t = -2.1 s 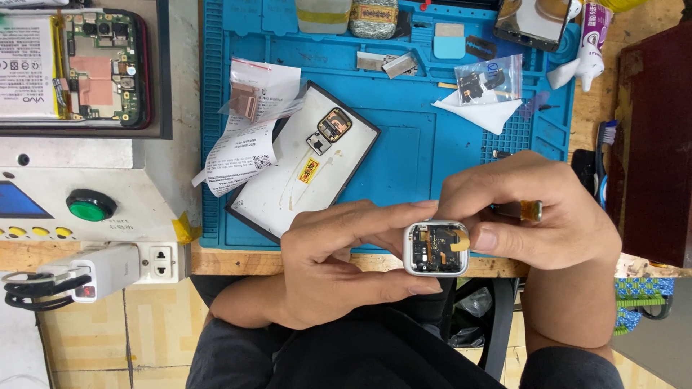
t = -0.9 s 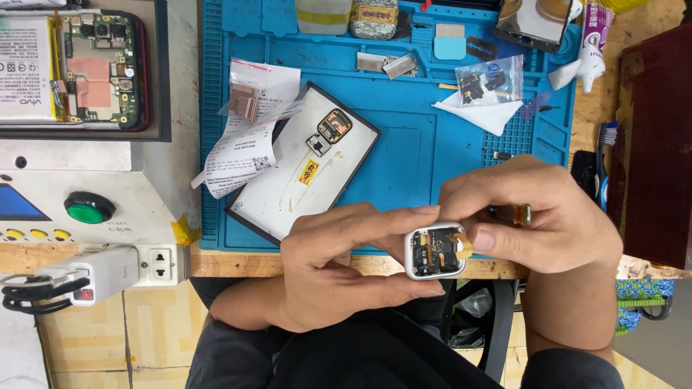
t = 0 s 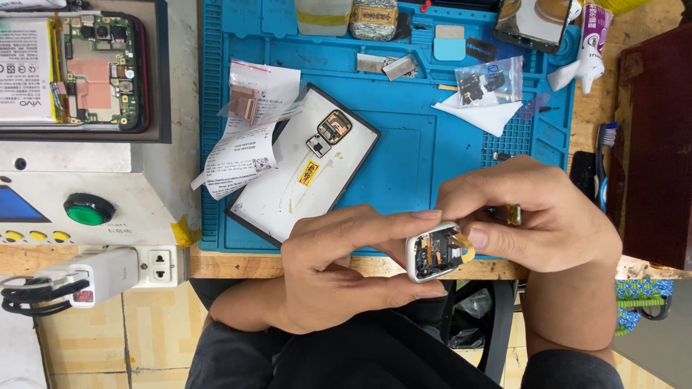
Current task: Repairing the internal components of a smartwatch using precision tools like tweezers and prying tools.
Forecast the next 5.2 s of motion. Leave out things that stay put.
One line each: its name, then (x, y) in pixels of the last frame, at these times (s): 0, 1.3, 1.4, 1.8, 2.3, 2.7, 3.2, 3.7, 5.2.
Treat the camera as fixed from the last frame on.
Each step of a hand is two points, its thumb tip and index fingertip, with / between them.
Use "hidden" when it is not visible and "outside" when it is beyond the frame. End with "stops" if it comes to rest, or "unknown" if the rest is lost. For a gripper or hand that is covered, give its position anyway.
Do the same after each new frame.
open silver smartwatch body: (436, 252) (441, 236) (442, 235) (442, 234) (437, 238) (434, 241) (429, 238) (440, 240) (449, 238)
metal tweezers with amber tape: (506, 214) (532, 208) (533, 208) (533, 212) (525, 212) (518, 213) (513, 222) (527, 225) (554, 198)
left hand: (438, 292)/(421, 220) (438, 258)/(424, 222) (436, 259)/(424, 221) (437, 257)/(425, 219) (429, 267)/(415, 211) (428, 281)/(411, 214) (428, 282)/(400, 201) (435, 280)/(412, 202) outside/(402, 386)
right hand: (469, 234)/(435, 222) (479, 225)/(442, 209) (478, 225)/(443, 210) (479, 225)/(440, 210) (478, 225)/(442, 199) (472, 232)/(442, 206) (452, 276)/(437, 200) (459, 280)/(454, 200) (475, 257)/(446, 199)

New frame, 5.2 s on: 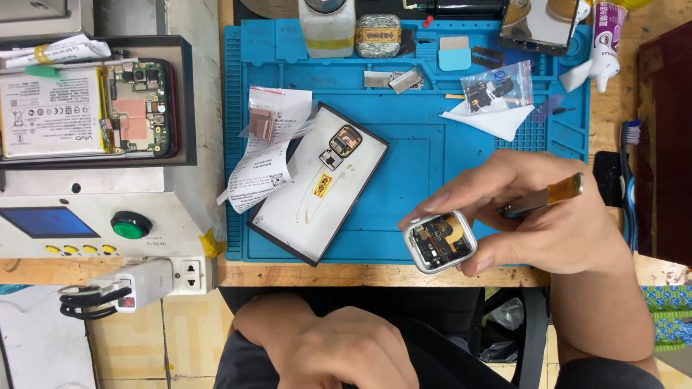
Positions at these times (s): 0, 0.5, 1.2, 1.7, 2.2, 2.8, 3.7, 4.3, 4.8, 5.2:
open silver smartwatch body: (440, 241) (443, 269) (450, 273) (449, 273) (445, 272) (443, 269) (438, 266) (430, 249) (422, 226) (426, 238)
metal tweezers with amber tape: (538, 199) (534, 216) (538, 222) (538, 222) (534, 222) (531, 220) (527, 223) (520, 225) (511, 206) (514, 219)
left hand: outside/(404, 386) (426, 316)/(385, 260) (432, 299)/(410, 247) (430, 304)/(407, 250) (426, 300)/(403, 253) (421, 301)/(398, 258) (421, 303)/(393, 259) (423, 287)/(388, 249) (411, 263)/(386, 235) (397, 268)/(389, 251)
right hand: (466, 259)/(435, 204) (478, 282)/(433, 224) (487, 288)/(448, 226) (485, 294)/(443, 227) (482, 289)/(439, 227) (480, 286)/(436, 225) (471, 275)/(428, 222) (469, 245)/(437, 199) (439, 260)/(410, 190) (444, 264)/(413, 199)

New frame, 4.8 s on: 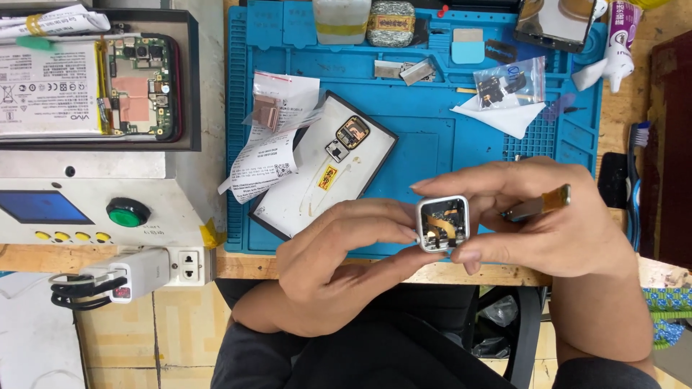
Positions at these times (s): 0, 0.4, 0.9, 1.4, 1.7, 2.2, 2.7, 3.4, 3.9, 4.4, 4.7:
open silver smartwatch body: (442, 224) (446, 236) (440, 238) (439, 233) (435, 234) (434, 224) (431, 227) (440, 228) (448, 232) (448, 233) (441, 243)
metal tweezers with amber tape: (535, 205) (538, 219) (529, 233) (528, 236) (524, 240) (516, 248) (511, 250) (529, 225) (541, 214) (537, 207) (513, 195)
left hand: (432, 261)/(408, 231) (416, 266)/(410, 248) (417, 267)/(414, 255) (415, 256)/(412, 245) (415, 253)/(409, 246) (406, 246)/(396, 225) (406, 247)/(366, 221) (409, 258)/(361, 248) (415, 271)/(361, 284) (415, 276)/(367, 286) (422, 292)/(376, 290)
right hand: (455, 259)/(428, 185) (461, 263)/(432, 195) (455, 269)/(423, 208) (453, 264)/(422, 205) (451, 264)/(421, 207) (439, 256)/(421, 204) (440, 262)/(420, 207) (452, 269)/(429, 199) (462, 271)/(435, 199) (464, 271)/(432, 196) (468, 265)/(411, 209)

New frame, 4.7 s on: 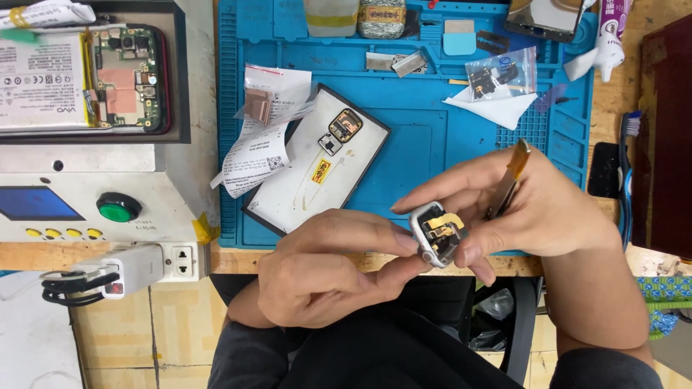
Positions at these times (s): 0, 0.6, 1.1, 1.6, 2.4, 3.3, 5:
open silver smartwatch body: (436, 233) (435, 242) (442, 218) (445, 224) (452, 232) (482, 237) (463, 291)
metal tweezers with amber tape: (506, 184) (507, 192) (549, 255) (522, 261) (521, 264) (554, 243) hidden
left hand: (417, 282)/(371, 280) (429, 286)/(400, 253) (417, 242)/(404, 208) (422, 246)/(408, 206) (426, 245)/(420, 206) (441, 218)/(435, 234) (446, 297)/(451, 292)
right hand: (463, 254)/(406, 200) (448, 265)/(400, 201) (428, 265)/(446, 178) (432, 287)/(458, 188) (437, 298)/(467, 193) (562, 319)/(519, 224) outside

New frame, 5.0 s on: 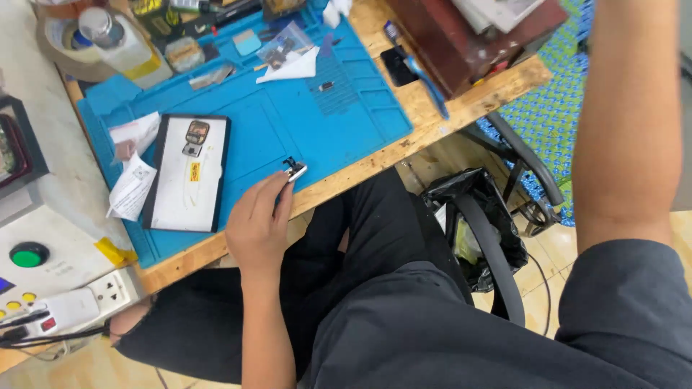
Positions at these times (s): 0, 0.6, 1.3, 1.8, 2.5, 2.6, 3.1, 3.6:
open silver smartwatch body: (295, 172) (265, 145) (273, 152) (279, 153) (289, 162) (289, 162) (291, 163) (291, 168)
precision screwdriver with yellow tape: hidden (327, 147) (326, 169) (332, 174) (328, 169) (331, 174) (329, 169) (370, 183)
left hand: (290, 184)/(284, 175) (253, 156)/(261, 153) (261, 163)/(271, 162) (274, 160)/(277, 155) (281, 169)/(285, 165) (280, 168)/(285, 165) (282, 169)/(286, 166) (280, 173)/(282, 171)
right hand: outside/(494, 1) (327, 168)/(324, 124) (326, 159)/(326, 161) (326, 174)/(330, 163) (334, 168)/(328, 163) (332, 181)/(329, 165) (334, 167)/(330, 164) (362, 193)/(362, 184)

